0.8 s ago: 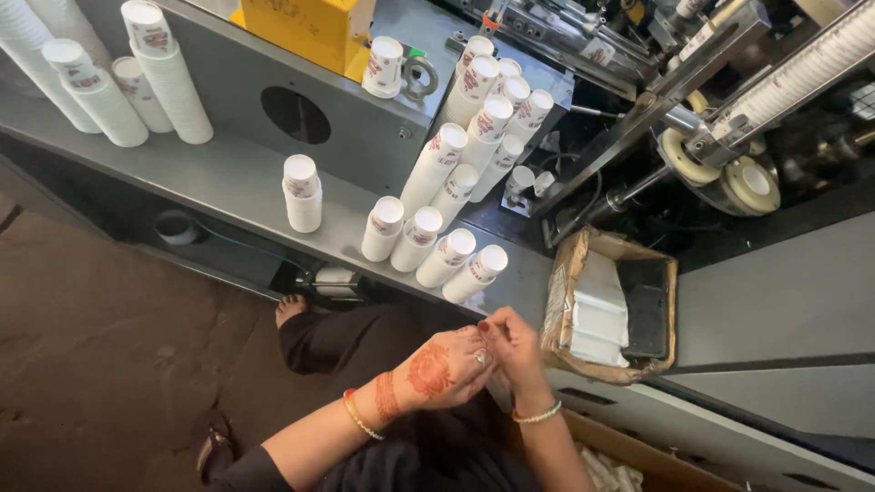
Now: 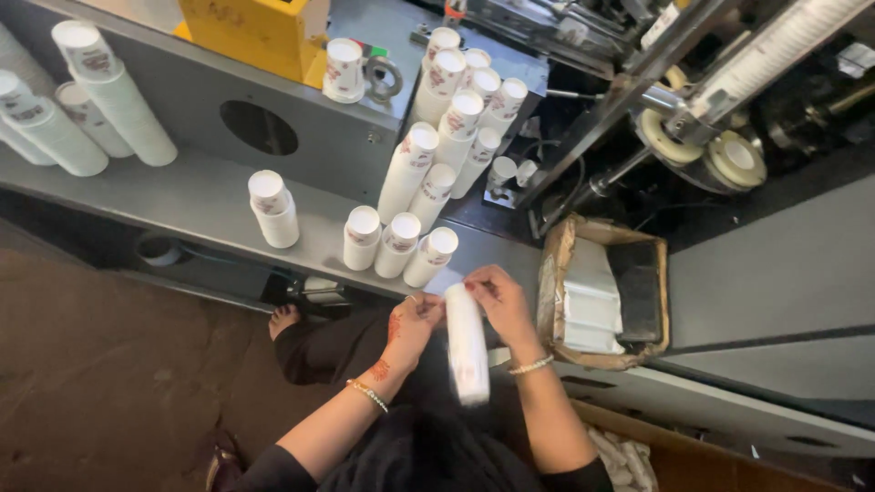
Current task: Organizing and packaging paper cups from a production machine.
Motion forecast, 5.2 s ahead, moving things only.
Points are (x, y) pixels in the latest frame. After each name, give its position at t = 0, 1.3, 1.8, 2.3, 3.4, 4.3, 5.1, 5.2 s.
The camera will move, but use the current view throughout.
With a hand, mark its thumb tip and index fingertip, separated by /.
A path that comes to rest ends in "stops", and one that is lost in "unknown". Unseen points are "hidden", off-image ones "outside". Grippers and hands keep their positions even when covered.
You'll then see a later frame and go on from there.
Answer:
long stack of white paper cups: hidden hidden hidden hidden (512, 258) (499, 243) (540, 257) (522, 271)
short stack of white paper cups: hidden hidden hidden hidden hidden hidden (461, 252) (470, 236)
left hand: (442, 307)/(442, 303) (496, 288)/(492, 286) (495, 286)/(491, 287) (490, 280)/(486, 280) (432, 291)/(430, 276) (453, 280)/(446, 289) (460, 278)/(439, 279) (462, 270)/(446, 271)
right hand: (470, 287)/(468, 284) (717, 278)/(705, 272) unknown

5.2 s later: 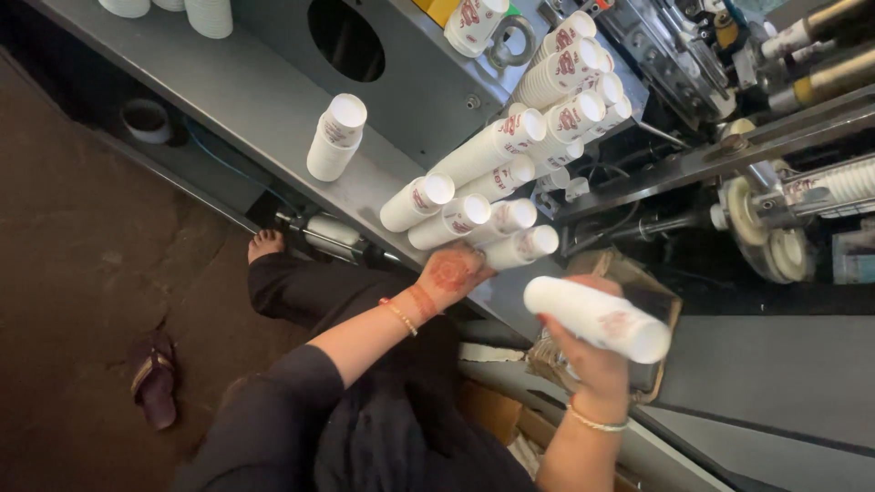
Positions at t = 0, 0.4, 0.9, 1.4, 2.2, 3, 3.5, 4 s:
long stack of white paper cups: (596, 318) (481, 259) (475, 248) (476, 241) stops
short stack of white paper cups: (521, 247) (540, 233) stops
short paper cup stack with raised top cup: (336, 138) (336, 138) (336, 138) (365, 146) (494, 272) (499, 266) stops
single printed paper cup: hidden hidden hidden hidden (571, 110) (572, 107) (543, 247) (512, 236)
left hand: (493, 276)/(474, 271) (424, 269)/(417, 268) (397, 237)/(387, 239) (358, 187)/(338, 151) (442, 271)/(440, 271) (423, 294)/(421, 296) (404, 312)/(402, 313) (401, 357)/(395, 353)
right hand: (538, 316)/(572, 285) (450, 276)/(467, 262) (454, 272)/(470, 258) (469, 300)/(474, 279) (464, 285)/(483, 274) (571, 107)/(600, 94) (554, 260)/(582, 247) (534, 270)/(542, 259)

